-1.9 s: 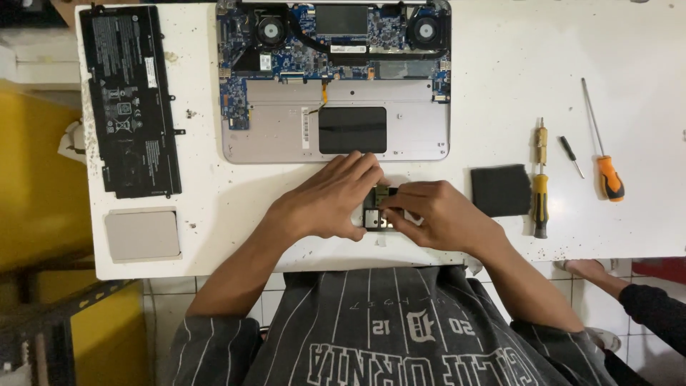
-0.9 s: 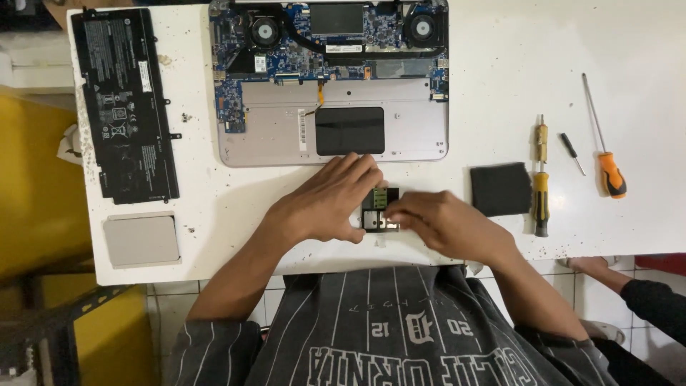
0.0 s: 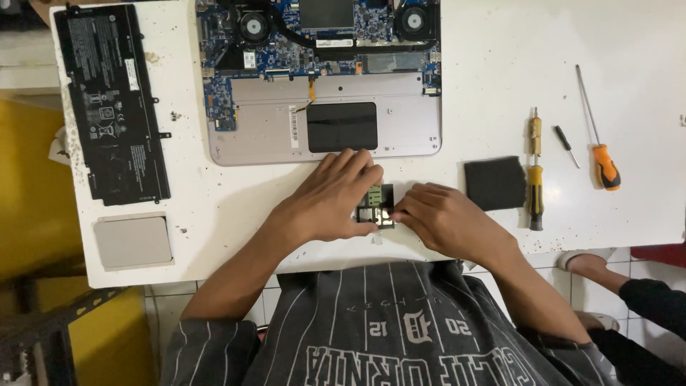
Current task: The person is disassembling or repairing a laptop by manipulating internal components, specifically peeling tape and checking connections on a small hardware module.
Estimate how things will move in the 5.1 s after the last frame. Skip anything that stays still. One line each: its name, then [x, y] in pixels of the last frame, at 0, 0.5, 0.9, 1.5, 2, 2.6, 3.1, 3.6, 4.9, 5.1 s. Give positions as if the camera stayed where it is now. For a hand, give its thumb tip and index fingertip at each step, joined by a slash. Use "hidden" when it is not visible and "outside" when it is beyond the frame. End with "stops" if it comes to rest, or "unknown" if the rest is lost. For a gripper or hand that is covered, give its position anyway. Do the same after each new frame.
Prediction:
small thin black strip: hidden hidden hidden hidden hidden hidden [403, 189] [417, 182] hidden hidden
left hand: [371, 229]/[374, 190] [370, 228]/[374, 189] [370, 228]/[374, 188] [365, 231]/[372, 192] [365, 231]/[369, 190] [363, 230]/[367, 187] [365, 230]/[377, 182] [375, 220]/[370, 190] [357, 238]/[360, 194] [359, 236]/[362, 194]
right hand: [392, 217]/[395, 217] [387, 216]/[395, 215] [377, 234]/[384, 229] [375, 234]/[375, 229] [370, 216]/[371, 212] [362, 215]/[356, 208] [400, 199]/[398, 188] [413, 189]/[413, 179] [379, 200]/[370, 198] [388, 190]/[379, 189]

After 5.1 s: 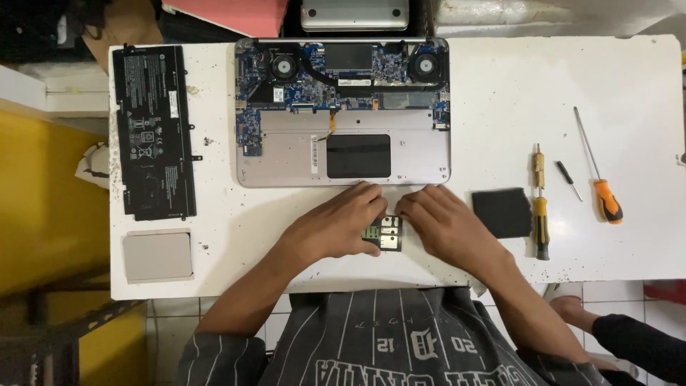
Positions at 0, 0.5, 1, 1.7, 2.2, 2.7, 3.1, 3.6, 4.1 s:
left hand: [373, 260]/[377, 219] [376, 244]/[373, 220] [378, 243]/[372, 223] [377, 245]/[368, 224] [376, 243]/[366, 224] [377, 242]/[367, 225] [379, 247]/[376, 228] [376, 238]/[365, 231] [373, 236]/[362, 235]
right hand: [402, 217]/[394, 215] [399, 218]/[391, 220] [409, 216]/[392, 224] [409, 213]/[393, 222] [414, 212]/[397, 219] [419, 214]/[401, 222] [412, 219]/[393, 225] [409, 223]/[394, 235] [404, 220]/[393, 222]

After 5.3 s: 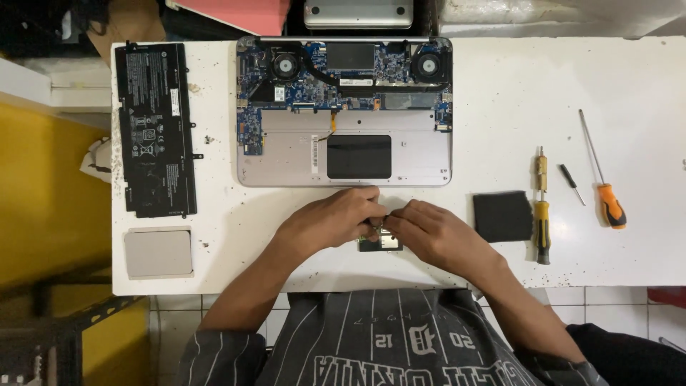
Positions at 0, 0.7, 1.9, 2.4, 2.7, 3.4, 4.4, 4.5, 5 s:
small thin black strip: hidden hidden hidden hidden hidden hidden [439, 230] [425, 237] hidden
right hand: [393, 226]/[388, 224] [390, 229]/[391, 228] [404, 223]/[404, 221] [387, 237]/[386, 235] [387, 240]/[388, 238] [389, 256]/[384, 253] [419, 234]/[418, 233] [410, 240]/[408, 236] [385, 246]/[386, 242]

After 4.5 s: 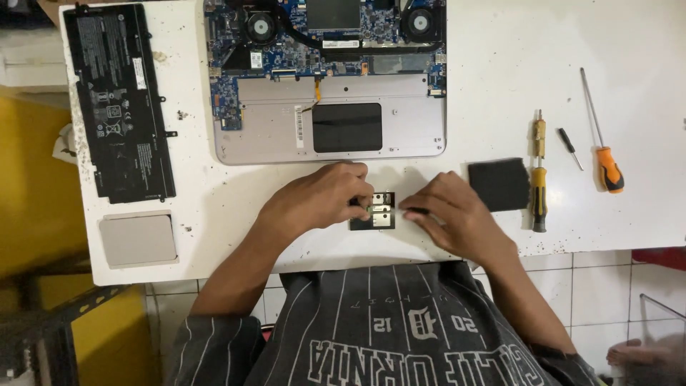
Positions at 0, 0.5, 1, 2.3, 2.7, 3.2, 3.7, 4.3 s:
small thin black strip: [418, 210] hidden hidden hidden hidden [394, 205] [408, 192] [426, 175]
left hand: [361, 214]/[352, 211] [360, 215]/[352, 211] [360, 217]/[353, 211] [360, 216]/[354, 207] [359, 215]/[354, 206] [361, 218]/[352, 212] [362, 218]/[347, 214] [366, 237]/[376, 184]
right hand: [403, 213]/[400, 209] [377, 222]/[377, 217] [381, 210]/[387, 211] [377, 199]/[383, 195] [378, 205]/[382, 199] [382, 204]/[386, 198] [378, 198]/[383, 192] [409, 176]/[408, 172]

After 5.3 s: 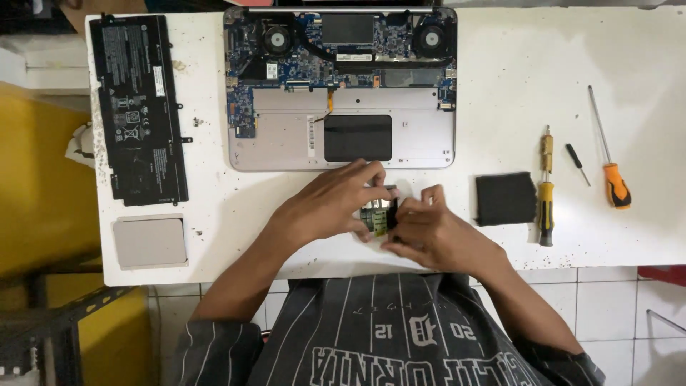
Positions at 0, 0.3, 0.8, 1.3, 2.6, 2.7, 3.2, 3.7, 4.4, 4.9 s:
small black module with green circuit board and metal plate: [378, 210] [380, 210] [381, 212] [385, 210] [386, 218] [386, 222] [385, 222] [382, 225] stops
left hand: [365, 238]/[383, 203] [363, 237]/[383, 203] [363, 242]/[387, 192] [371, 241]/[394, 188] [369, 244]/[394, 200] [368, 244]/[396, 204] [365, 245]/[393, 208] [363, 249]/[389, 209] stops
right hand: [383, 241]/[395, 240] [383, 243]/[392, 244] [416, 210]/[414, 208] [406, 200]/[410, 196] [397, 243]/[388, 241] [395, 248]/[388, 244] [389, 246]/[382, 241] [390, 250]/[385, 243] stops

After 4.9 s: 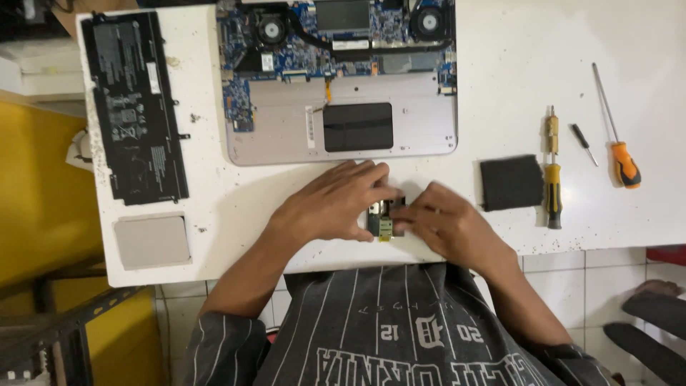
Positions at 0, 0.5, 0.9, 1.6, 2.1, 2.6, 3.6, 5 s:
left hand: [364, 238]/[392, 199] [365, 240]/[390, 199] [362, 226]/[385, 201] [368, 204]/[382, 209] [367, 206]/[384, 207] [369, 212]/[389, 204] [370, 234]/[390, 193] [379, 242]/[388, 190]
right hand: [396, 232]/[392, 224] [391, 235]/[383, 229] [379, 243]/[368, 237] [374, 253]/[371, 248] [387, 246]/[379, 241] [396, 238]/[393, 231] [386, 226]/[381, 219] [415, 194]/[405, 192]

